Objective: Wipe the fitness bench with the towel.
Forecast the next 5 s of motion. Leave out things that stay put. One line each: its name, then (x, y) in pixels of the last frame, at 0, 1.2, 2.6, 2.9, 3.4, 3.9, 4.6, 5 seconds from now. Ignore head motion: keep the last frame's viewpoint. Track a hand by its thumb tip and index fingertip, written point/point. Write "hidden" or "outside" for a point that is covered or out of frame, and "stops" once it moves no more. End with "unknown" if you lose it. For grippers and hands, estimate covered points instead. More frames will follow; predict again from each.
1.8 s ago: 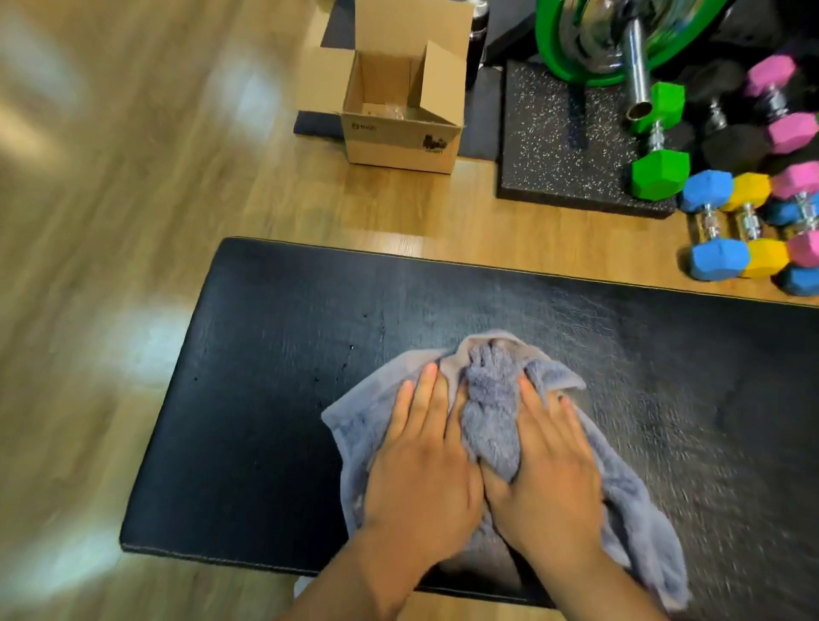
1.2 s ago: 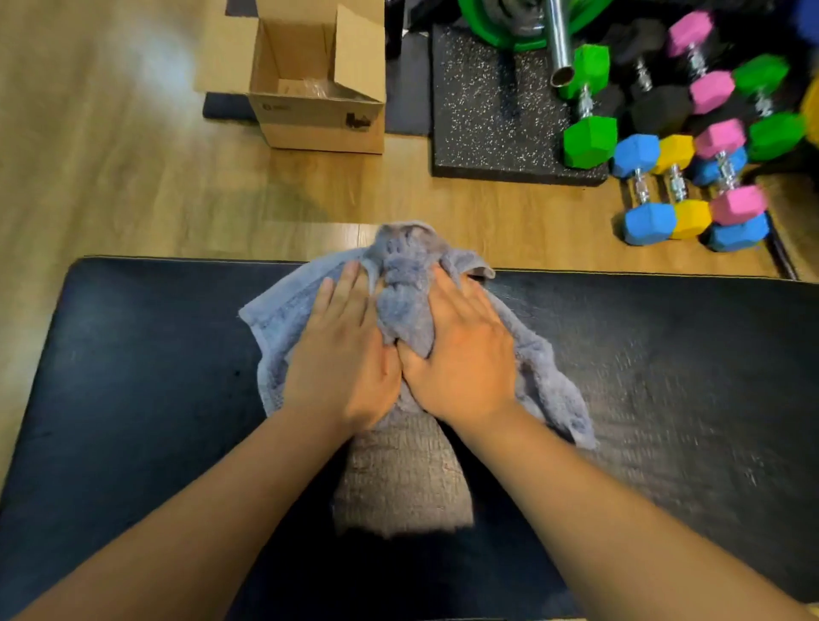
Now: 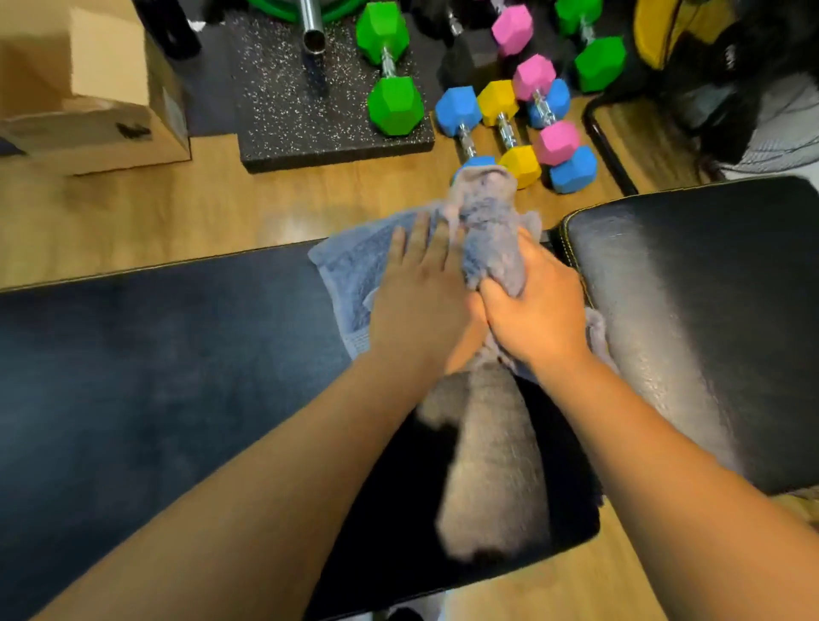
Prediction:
grey-blue towel: (467, 275) outside (269, 357) (254, 403) (231, 367) (168, 372) outside outside
left hand: (473, 279)/(457, 222) outside (140, 382)/(167, 354) (171, 426)/(225, 432) outside (147, 428)/(133, 357) outside outside
right hand: (482, 271)/(486, 231) outside (321, 315)/(324, 314) (260, 367)/(283, 365) (347, 330)/(377, 294) (160, 406)/(162, 331) outside outside

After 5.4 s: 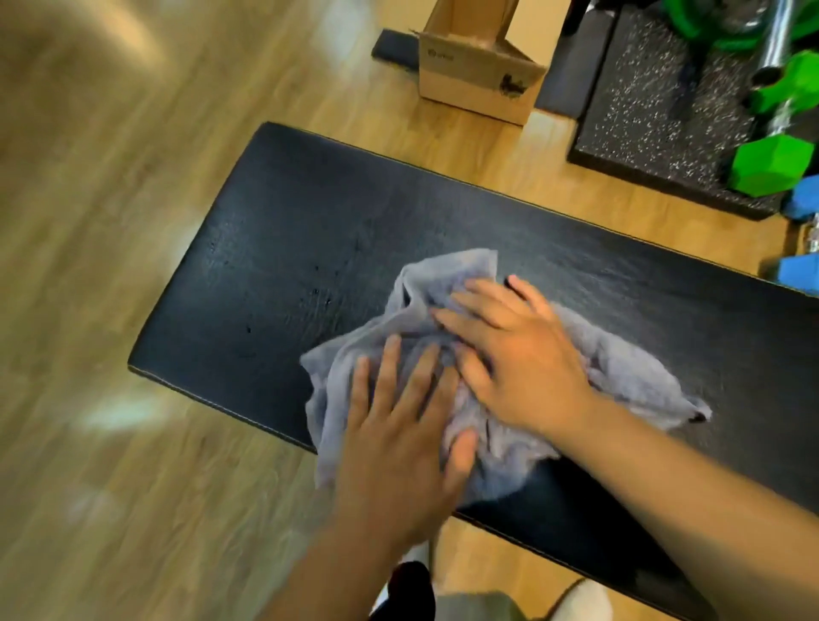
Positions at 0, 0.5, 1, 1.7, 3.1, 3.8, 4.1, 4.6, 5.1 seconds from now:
grey-blue towel: (467, 378) (375, 425) (342, 314) (307, 337) (307, 260) (253, 317) (271, 173) (222, 235) (211, 258)
left hand: (469, 433)/(449, 362) (397, 512)/(349, 435) (356, 365)/(315, 300) (306, 393)/(281, 329) (334, 334)/(300, 274) (265, 401)/(242, 340) (278, 204)/(244, 166) (210, 258)/(178, 220) (178, 320)/(160, 287)
right hand: (461, 349)/(440, 313) (318, 428)/(310, 407) (305, 278)/(309, 264) (265, 308)/(269, 298) (262, 247)/(262, 245) (206, 318)/(194, 307) (226, 150)/(240, 154) (158, 206)/(209, 218) (128, 260)/(170, 269)

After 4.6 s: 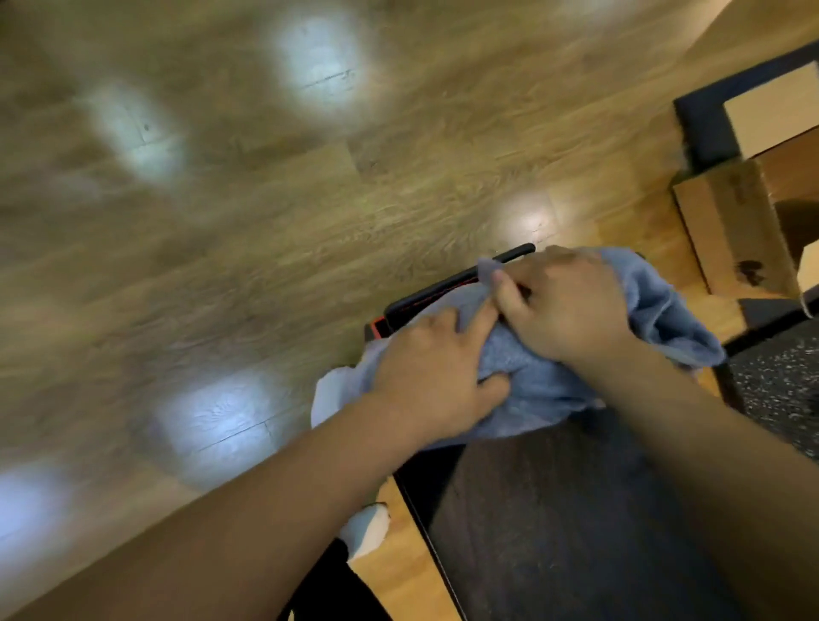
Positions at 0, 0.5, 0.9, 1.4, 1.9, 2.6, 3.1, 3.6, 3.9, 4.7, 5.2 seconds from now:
grey-blue towel: (531, 352) (505, 366) (570, 334) (583, 349) (511, 382) (583, 352) (679, 454) (656, 429) (694, 542) (684, 501) (687, 500)
left hand: (503, 363)/(496, 284) (434, 394)/(430, 330) (548, 342)/(550, 262) (573, 402)/(566, 320) (442, 380)/(455, 343) (553, 305)/(571, 279) (721, 433)/(707, 429) (713, 397)/(685, 382) (749, 510)/(732, 500) (742, 465)/(715, 447) (740, 473)/(707, 442)
right hand: (498, 263)/(514, 293) (434, 297)/(437, 300) (554, 236)/(559, 264) (585, 305)/(577, 288) (456, 337)/(460, 332) (556, 273)/(560, 258) (732, 437)/(710, 443) (715, 381)/(689, 385) (767, 512)/(735, 502) (740, 443)/(703, 455) (749, 461)/(743, 491)

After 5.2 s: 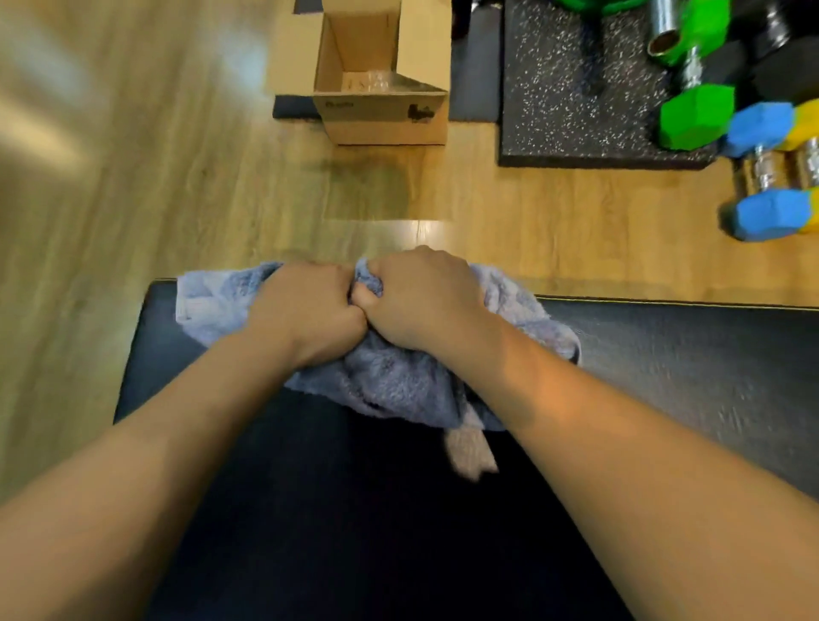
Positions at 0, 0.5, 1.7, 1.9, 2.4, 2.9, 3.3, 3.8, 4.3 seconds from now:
grey-blue towel: (384, 346) (808, 375) (633, 356) (435, 345) (283, 341) (668, 370) outside outside outside
left hand: (361, 292)/(351, 295) (770, 310)/(772, 323) (592, 322)/(549, 321) (394, 303)/(367, 305) (241, 275)/(224, 298) (638, 315)/(620, 306) outside outside outside
right hand: (354, 278)/(386, 294) (791, 283)/outside (580, 290)/(610, 314) (391, 285)/(412, 301) (233, 279)/(260, 282) (650, 301)/(674, 317) outside outside outside

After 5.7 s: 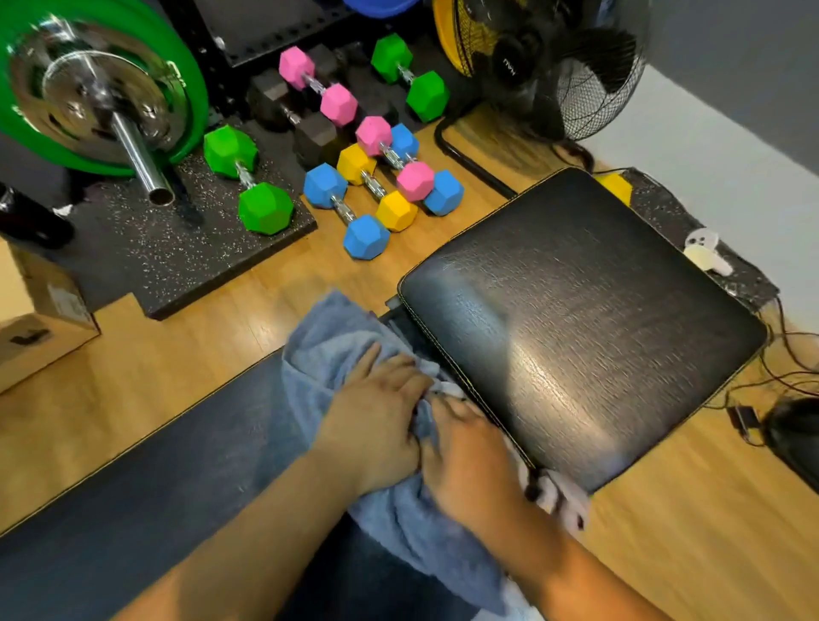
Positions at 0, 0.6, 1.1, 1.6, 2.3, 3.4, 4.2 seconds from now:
grey-blue towel: (416, 455) (422, 546) outside (442, 532) outside outside outside
left hand: (419, 423)/(427, 389) (449, 608)/(476, 529) outside (489, 555)/(531, 524) outside outside outside
right hand: (425, 432)/(420, 404) (462, 590)/(516, 547) outside (500, 544)/(495, 523) outside outside outside

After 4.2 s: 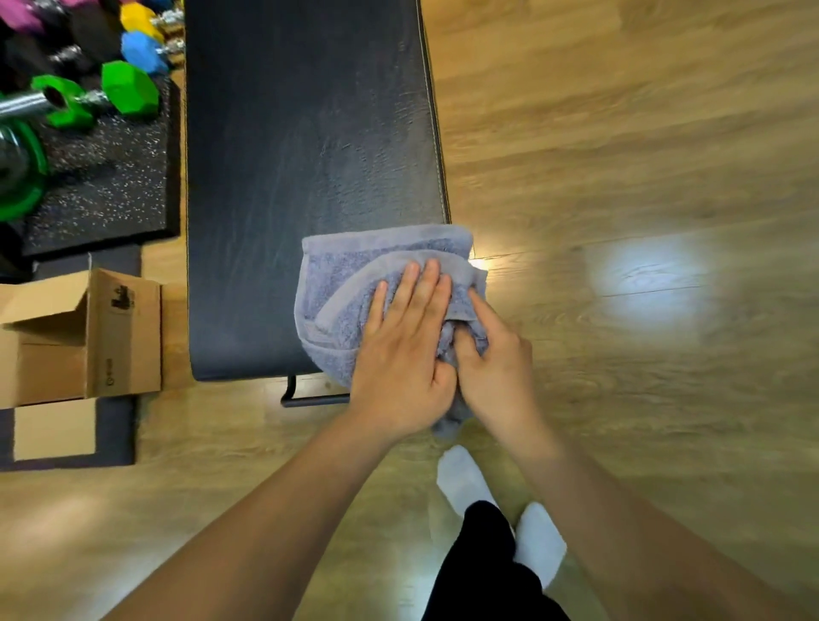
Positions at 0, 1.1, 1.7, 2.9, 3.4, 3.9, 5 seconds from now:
grey-blue towel: (390, 314) (266, 336) (228, 227) (239, 185) (256, 190) (262, 144) outside
left hand: (441, 352)/(443, 276) (204, 390)/(212, 321) (190, 235)/(176, 227) (180, 192)/(186, 200) (168, 189)/(198, 218) (174, 152)/(210, 188) outside
right hand: (459, 325)/(458, 285) (242, 385)/(239, 322) (190, 217)/(197, 213) (191, 187)/(200, 190) (175, 180)/(197, 191) (176, 138)/(174, 148) outside

